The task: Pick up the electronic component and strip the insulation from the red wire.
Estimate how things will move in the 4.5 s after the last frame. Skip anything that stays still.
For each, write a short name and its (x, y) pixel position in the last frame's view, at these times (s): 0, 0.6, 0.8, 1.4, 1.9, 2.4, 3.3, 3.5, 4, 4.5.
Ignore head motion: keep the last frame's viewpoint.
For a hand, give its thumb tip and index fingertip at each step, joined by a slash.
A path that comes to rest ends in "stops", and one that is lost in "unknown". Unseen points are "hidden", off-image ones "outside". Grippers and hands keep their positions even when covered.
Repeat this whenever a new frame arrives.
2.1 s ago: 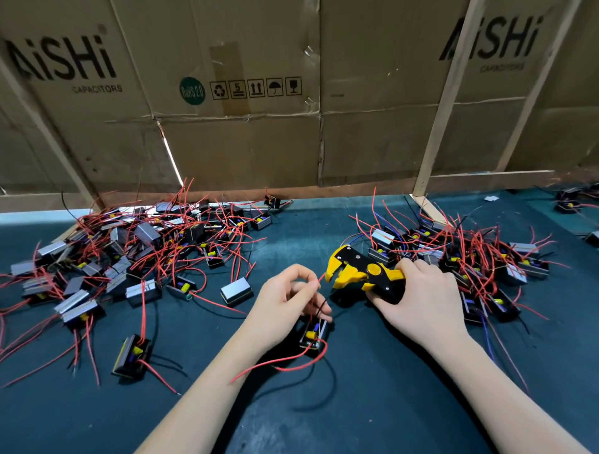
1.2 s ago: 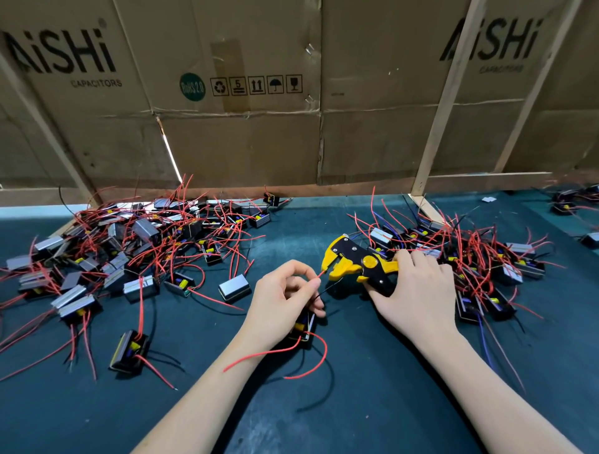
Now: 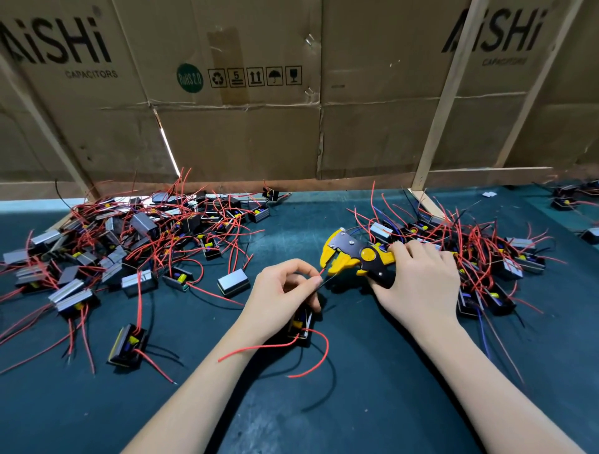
yellow and black wire stripper: (359, 256) (358, 264) (359, 266) (389, 242) (425, 217) (410, 235) (377, 242) (375, 246) (373, 250) (371, 253)
black electronic component with red wires: (299, 326) (300, 327) (299, 326) (328, 316) (400, 271) hidden hidden hidden hidden hidden
black electronic component with red wires: (233, 283) (233, 283) (233, 283) (233, 283) (237, 278) (306, 282) (296, 311) (289, 298) (281, 311) hidden
left hand: (317, 280)/(317, 286) (320, 286)/(317, 290) (320, 286)/(316, 291) (323, 280)/(327, 267) (252, 283)/(235, 269) (303, 284)/(307, 273) (305, 280)/(306, 279) (304, 274)/(308, 278) (297, 270)/(302, 274) (306, 272)/(306, 280)
right hand: (371, 278)/(399, 267) (366, 287)/(393, 271) (366, 288)/(393, 281) (390, 262)/(418, 255) (397, 236)/(412, 237) (390, 237)/(381, 263) (356, 266)/(377, 282) (369, 268)/(402, 276) (371, 268)/(407, 273) (371, 272)/(409, 271)

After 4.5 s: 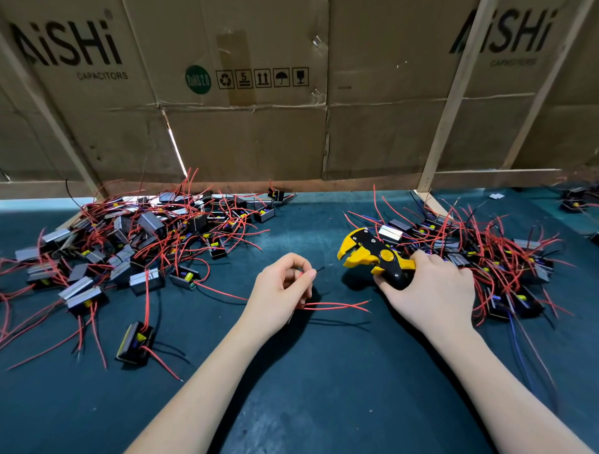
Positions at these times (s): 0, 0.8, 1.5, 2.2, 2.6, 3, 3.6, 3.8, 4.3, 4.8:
yellow and black wire stripper: (376, 254) (361, 260) (376, 254) (359, 262) (359, 261) (404, 231) (433, 224) (424, 226) (405, 233) (379, 254)
black electronic component with red wires: hidden hidden hidden hidden hidden (294, 325) (403, 267) (403, 267) hidden hidden
black electronic component with red wires: (184, 276) (184, 276) (184, 276) (184, 276) (184, 276) (184, 276) (184, 276) (184, 276) (184, 276) (308, 302)
left hand: (311, 272)/(311, 280) (317, 276)/(316, 284) (322, 273)/(321, 267) (322, 276)/(319, 279) (320, 275)/(317, 277) (321, 299)/(302, 288) (202, 276)/(196, 266) (209, 274)/(216, 272) (302, 271)/(307, 265) (315, 279)/(318, 278)
right hand: (376, 273)/(414, 272) (368, 284)/(401, 288) (376, 272)/(412, 268) (361, 282)/(393, 275) (363, 280)/(394, 282) (393, 250)/(419, 260) (406, 241)/(411, 253) (395, 243)/(407, 258) (383, 252)/(397, 261) (386, 279)/(415, 266)

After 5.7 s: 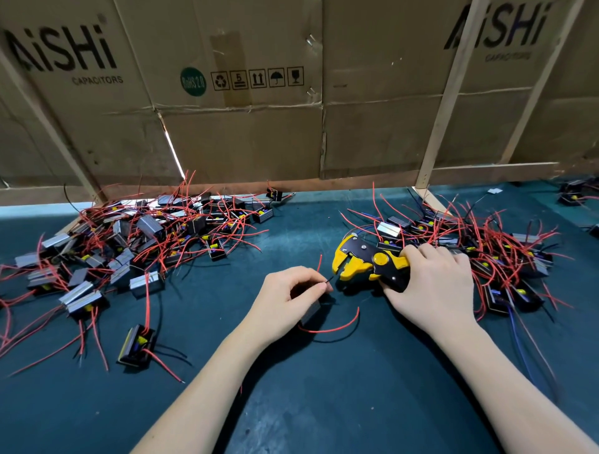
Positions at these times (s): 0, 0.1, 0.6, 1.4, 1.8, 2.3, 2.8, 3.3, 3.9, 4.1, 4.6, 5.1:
yellow and black wire stripper: (372, 261) (370, 261) (360, 261) (359, 259) (377, 244) (361, 256) (361, 262) (359, 264) (377, 249) (381, 245) (417, 228) (394, 241)
black electronic component with red wires: (309, 307) (309, 308) (304, 312) (307, 312) (315, 309) (296, 327) (293, 327) (293, 327) (324, 322) (320, 332) (382, 303) hidden
left hand: (320, 286)/(329, 294) (321, 284)/(327, 300) (313, 289)/(315, 304) (313, 283)/(318, 297) (313, 275)/(316, 270) (317, 290)/(315, 309) (313, 296)/(313, 309) (315, 295)/(313, 310) (331, 282)/(321, 299) (331, 296)/(318, 309) (322, 282)/(327, 246) (216, 267)/(213, 250)
right hand: (387, 286)/(410, 268) (386, 286)/(410, 269) (372, 281)/(398, 264) (371, 286)/(399, 278) (377, 264)/(410, 258) (370, 276)/(398, 261) (373, 279)/(399, 264) (373, 288)/(399, 281) (381, 275)/(413, 264) (382, 266)/(413, 270) (407, 243)/(432, 256) (387, 245)/(381, 286)

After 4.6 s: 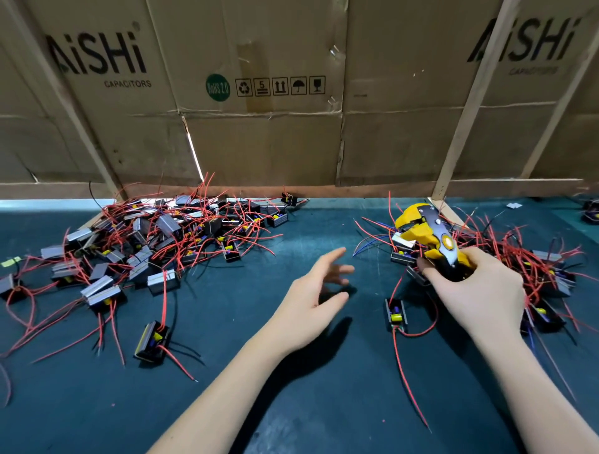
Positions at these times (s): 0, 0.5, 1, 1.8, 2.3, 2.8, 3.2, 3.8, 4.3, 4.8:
yellow and black wire stripper: (434, 240) (412, 253) (459, 245) (404, 267) (416, 250) (408, 254) (359, 293) (382, 271) (386, 251) (368, 260)
black electronic component with red wires: (231, 253) (232, 255) (236, 258) (320, 287) (317, 296) stops
left hand: (336, 289)/(342, 254) (231, 268)/(228, 252) (245, 266)/(233, 249) (302, 283)/(321, 273) (313, 282)/(312, 278) (325, 294)/(329, 286) (322, 296)/(325, 292) (324, 292)/(325, 291) (316, 291)/(322, 289) (323, 295)/(323, 292)
right hand: (423, 254)/(449, 269) (405, 256)/(397, 297) (434, 243)/(416, 268) (380, 310)/(372, 286) (395, 274)/(381, 282) (385, 274)/(397, 282) (367, 306)/(378, 283) (397, 297)/(425, 280) (391, 271)/(419, 259) (393, 281)/(413, 259)

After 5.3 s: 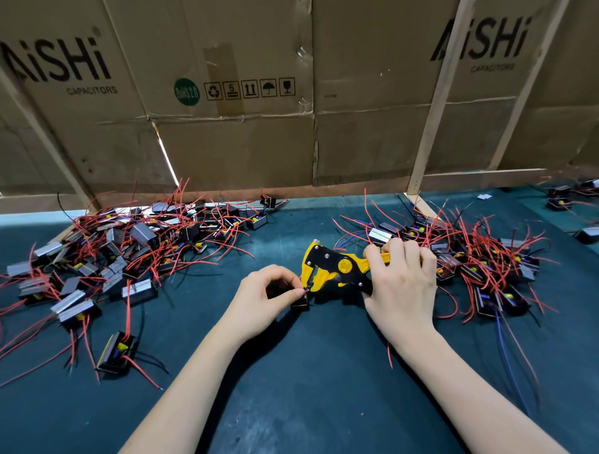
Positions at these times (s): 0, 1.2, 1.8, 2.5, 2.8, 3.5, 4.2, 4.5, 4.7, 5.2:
yellow and black wire stripper: (338, 269) (350, 260) (350, 268) (346, 270) (346, 271) (359, 258) (364, 256) (363, 258) (363, 256) (358, 255)
black electronic component with red wires: (298, 299) (302, 295) (304, 296) (304, 297) (305, 299) (306, 300) (301, 287) (298, 289) (295, 287) (294, 289)
left hand: (300, 291)/(299, 292) (308, 295)/(314, 282) (313, 292)/(315, 285) (305, 295)/(303, 291) (292, 296)/(295, 289) (303, 296)/(299, 292) (305, 297)/(302, 284) (306, 298)/(307, 288) (307, 292)/(307, 287) (313, 293)/(305, 290)
right hand: (371, 278)/(381, 259) (382, 270)/(393, 255) (378, 284)/(393, 262) (372, 284)/(388, 270) (369, 291)/(386, 280) (374, 276)/(398, 260) (381, 282)/(402, 262) (378, 283)/(400, 262) (379, 281)/(401, 261) (375, 275)/(397, 258)

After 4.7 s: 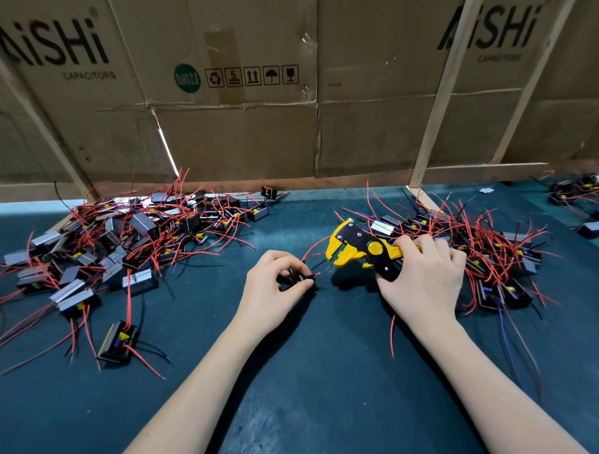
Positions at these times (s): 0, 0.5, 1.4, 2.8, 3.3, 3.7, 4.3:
yellow and black wire stripper: (365, 248) (360, 247) (354, 253) (368, 252) (353, 262) stops
left hand: (309, 283)/(309, 279) (315, 284)/(307, 282) (318, 287)/(308, 284) (310, 275)/(312, 276) (316, 280)/(315, 280) (330, 284)/(304, 263) (328, 287)/(301, 267)
right hand: (381, 273)/(404, 253) (377, 267)/(400, 250) (376, 272)/(394, 254) (380, 276)/(405, 261) (369, 288)/(390, 272) (373, 290)/(392, 271) (369, 292)/(389, 282)

